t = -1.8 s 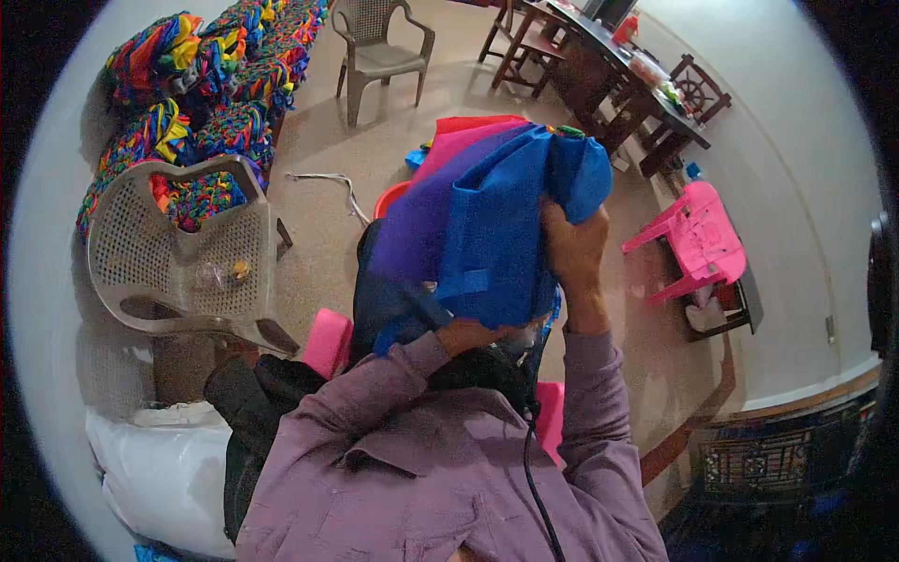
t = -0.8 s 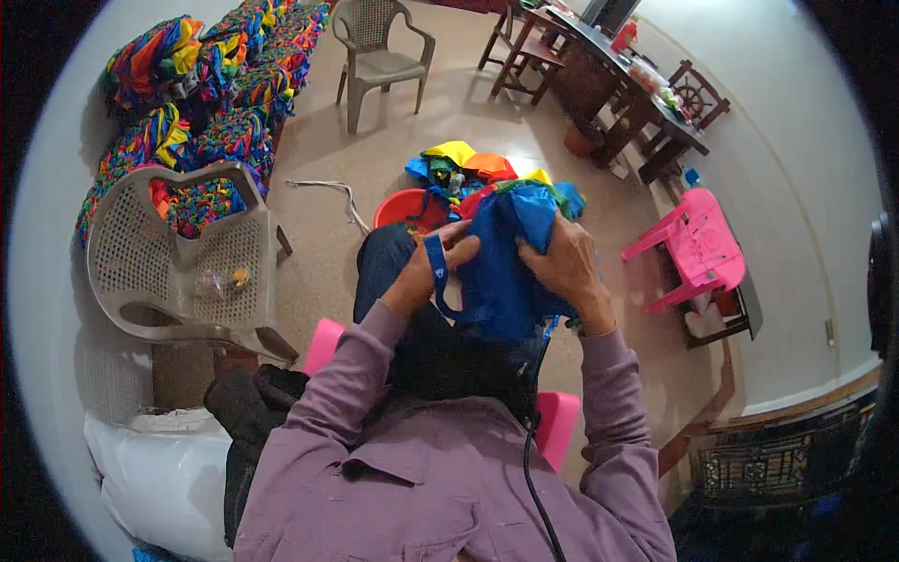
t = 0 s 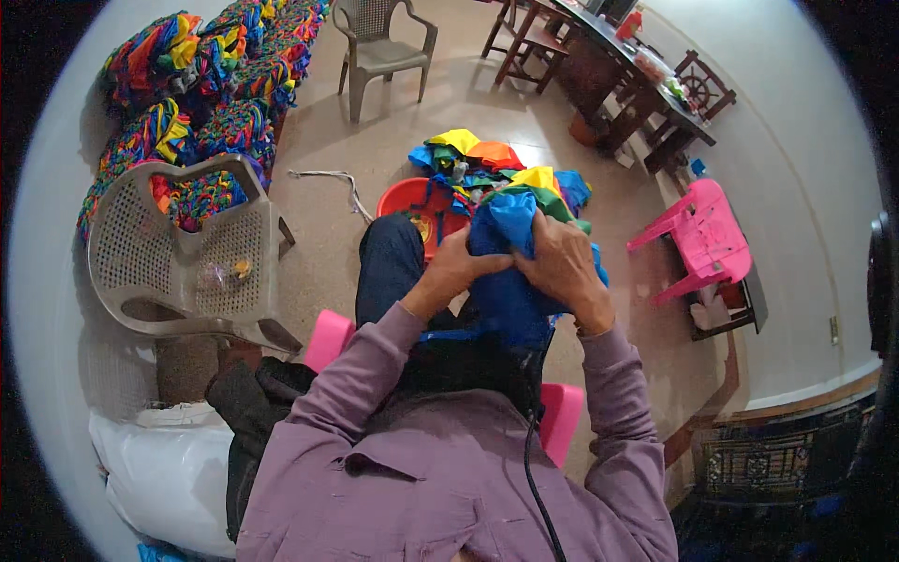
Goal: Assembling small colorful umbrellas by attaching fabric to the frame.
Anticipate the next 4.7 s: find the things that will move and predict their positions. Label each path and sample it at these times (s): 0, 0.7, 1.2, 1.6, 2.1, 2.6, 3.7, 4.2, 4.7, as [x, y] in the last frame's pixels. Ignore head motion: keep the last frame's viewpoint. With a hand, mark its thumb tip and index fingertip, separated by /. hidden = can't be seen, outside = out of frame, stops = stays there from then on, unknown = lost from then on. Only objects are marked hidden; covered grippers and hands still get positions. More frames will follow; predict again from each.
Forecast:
rainbow folding umbrella: [511, 264] [538, 281] [539, 297] [539, 304] [540, 303] [524, 293] [526, 292] [522, 301] [516, 300]
left hand: [507, 256]/[507, 236] [515, 266]/[498, 213] [516, 289]/[525, 207] [530, 302]/[502, 183] [519, 304]/[520, 253] [509, 278]/[512, 253] [509, 282]/[513, 215] [491, 280]/[497, 239] [495, 304]/[486, 274]
right hand: [520, 251]/[537, 216] [543, 262]/[535, 235] [528, 275]/[523, 248] [537, 287]/[521, 249] [537, 283]/[521, 253] [521, 270]/[525, 205] [542, 282]/[536, 245] [523, 298]/[515, 263] [521, 276]/[516, 264]

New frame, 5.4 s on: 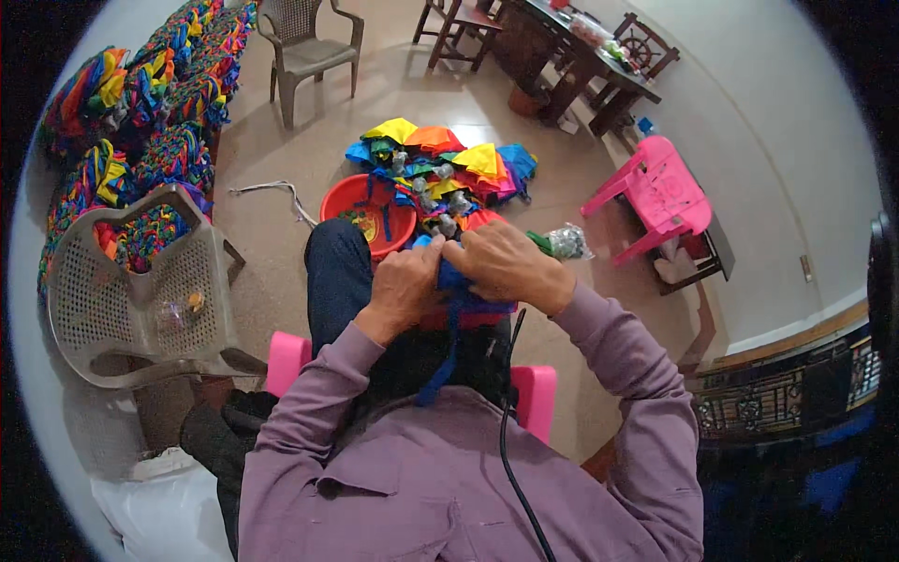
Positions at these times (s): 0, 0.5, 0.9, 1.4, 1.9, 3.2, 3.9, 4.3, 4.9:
rainbow folding umbrella: [464, 274] [460, 269] [456, 271] [461, 271] [456, 259] [460, 281] [452, 260] [455, 273] [416, 275]
left hand: [445, 285]/[440, 236] [447, 298]/[429, 264] [456, 317]/[438, 272] [450, 281]/[442, 247] [427, 264]/[423, 254] [427, 274]/[428, 247] [445, 244]/[422, 177] [437, 248]/[432, 206] [400, 232]/[410, 207]
right hand: [476, 279]/[464, 251] [469, 274]/[442, 249] [474, 279]/[461, 263] [486, 265]/[476, 247] [485, 276]/[452, 221] [462, 293]/[459, 254] [459, 270]/[455, 230] [468, 274]/[451, 246] [441, 262]/[408, 240]

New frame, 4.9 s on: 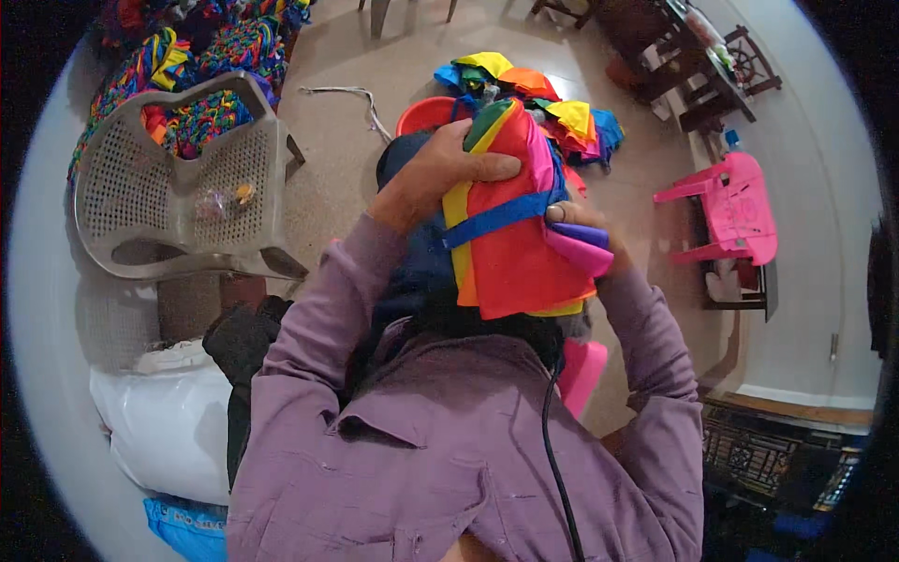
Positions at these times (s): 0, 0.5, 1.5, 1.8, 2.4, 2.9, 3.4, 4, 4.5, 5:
rainbow folding umbrella: [515, 214] [503, 220] [520, 221] [509, 221] [507, 233] [505, 238] [516, 238] [513, 243] [504, 244] [514, 236]
left hand: [519, 163]/[526, 140] [513, 152]/[519, 142] [505, 141]/[528, 151] [504, 149]/[523, 151] [487, 161]/[512, 161] [479, 158]/[501, 164] [486, 163]/[509, 171] [481, 165]/[503, 170] [481, 168]/[501, 174] [504, 167]/[517, 163]
right hand: [550, 209]/[509, 174] [518, 200]/[497, 187] [532, 243]/[523, 204] [532, 234]/[509, 206] [533, 203]/[513, 194] [539, 216]/[529, 193] [546, 235]/[546, 185] [542, 232]/[542, 193] [563, 215]/[547, 212] [571, 204]/[552, 202]

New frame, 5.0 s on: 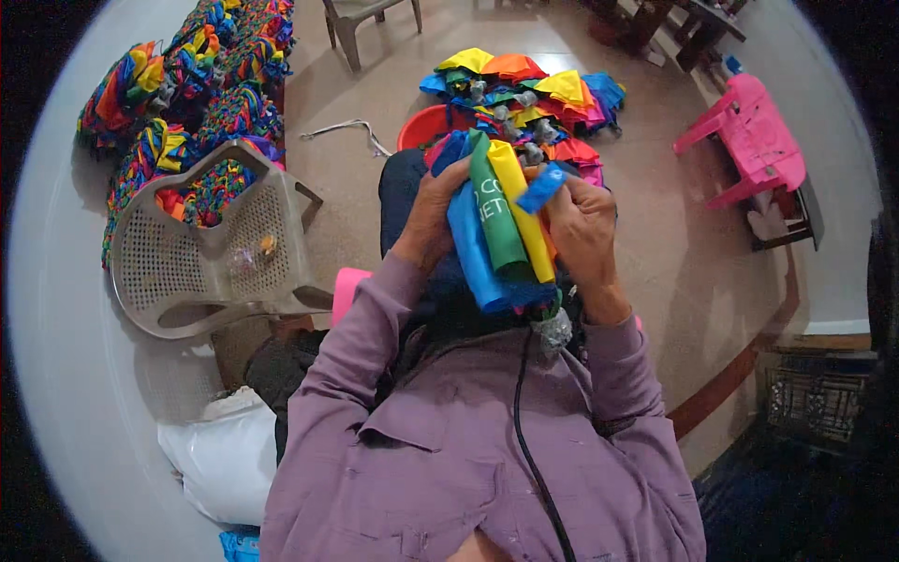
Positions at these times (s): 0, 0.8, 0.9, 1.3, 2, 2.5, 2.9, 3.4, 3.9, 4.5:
rainbow folding umbrella: [499, 225] [476, 195] [488, 188] [498, 207] [500, 213] [507, 216] [487, 215] [494, 201] [490, 212] [495, 217]
left hand: [471, 160]/[487, 152] [484, 169]/[485, 153] [480, 157]/[487, 150] [470, 152]/[490, 139] [485, 159]/[495, 148] [488, 160]/[489, 143] [487, 158]/[481, 149] [489, 156]/[484, 149] [471, 152]/[493, 148] [485, 162]/[495, 158]
right hand: [540, 177]/[525, 180] [496, 237]/[494, 179] [503, 230]/[506, 170] [501, 231]/[500, 185] [537, 180]/[526, 192] [571, 187]/[554, 187] [508, 208]/[511, 197] [501, 230]/[511, 181] [503, 237]/[504, 208] [534, 192]/[520, 201]

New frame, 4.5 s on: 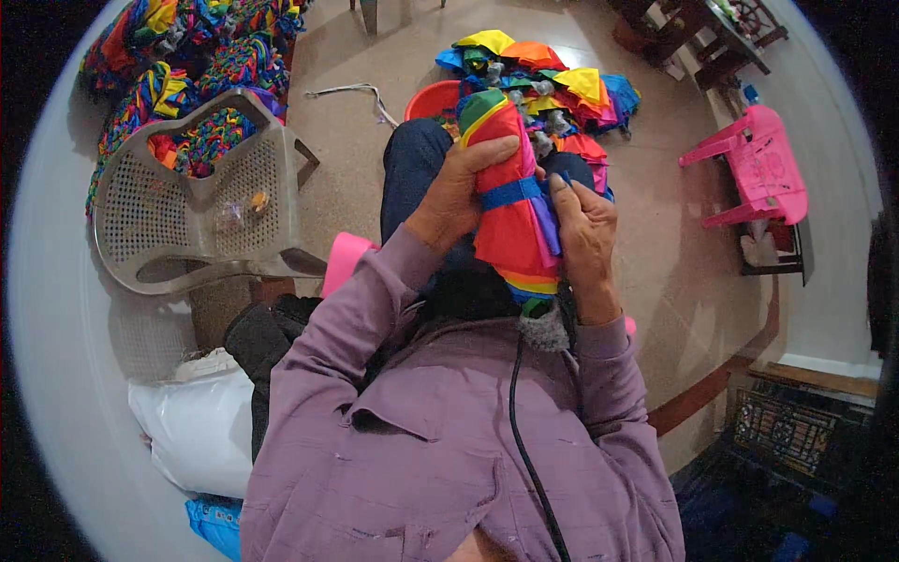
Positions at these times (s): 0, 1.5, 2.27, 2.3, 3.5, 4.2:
rainbow folding umbrella: [513, 201] [505, 191] [501, 165] [500, 163] [462, 167] [474, 115]
left hand: [514, 142]/[523, 141] [512, 142]/[506, 132] [505, 116]/[495, 103] [504, 114]/[494, 101] [433, 101]/[444, 109] [447, 53]/[463, 71]
right hand: [555, 182]/[538, 188] [500, 215]/[528, 171] [507, 206]/[532, 152] [506, 206]/[530, 151] [490, 230]/[486, 188] [513, 159]/[493, 157]

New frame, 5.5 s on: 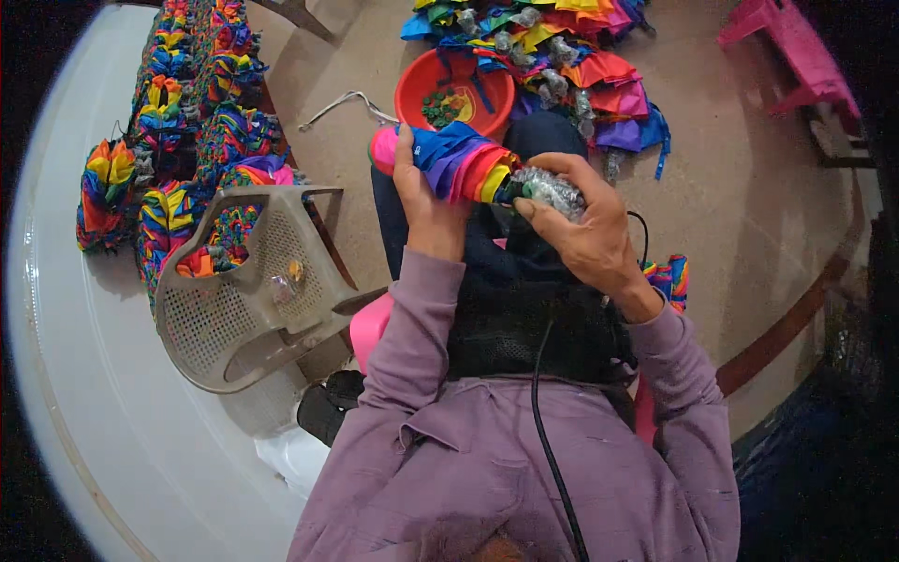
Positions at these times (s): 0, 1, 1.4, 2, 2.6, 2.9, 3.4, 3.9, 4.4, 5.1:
rainbow folding umbrella: [464, 164] [456, 172] [456, 170] [470, 165] [732, 189] [689, 299] [674, 293] [675, 267] hidden hidden
left hand: [399, 128]/[433, 114] [400, 140]/[431, 132] [404, 134]/[433, 120] [435, 120]/[459, 114] [493, 131]/[522, 138] [482, 150]/[505, 157] [474, 166]/[490, 170] [459, 185]/[470, 188] [373, 185]/[387, 183] [350, 180]/[360, 161]
right hand: [525, 212]/[535, 167] [534, 203]/[538, 174] [536, 197]/[544, 143] [484, 199]/[488, 136] [726, 224]/[740, 193] [686, 318]/[698, 306] [655, 314]/[672, 302] [667, 288]/[675, 277] [605, 111]/[602, 94] [298, 240]/[291, 235]

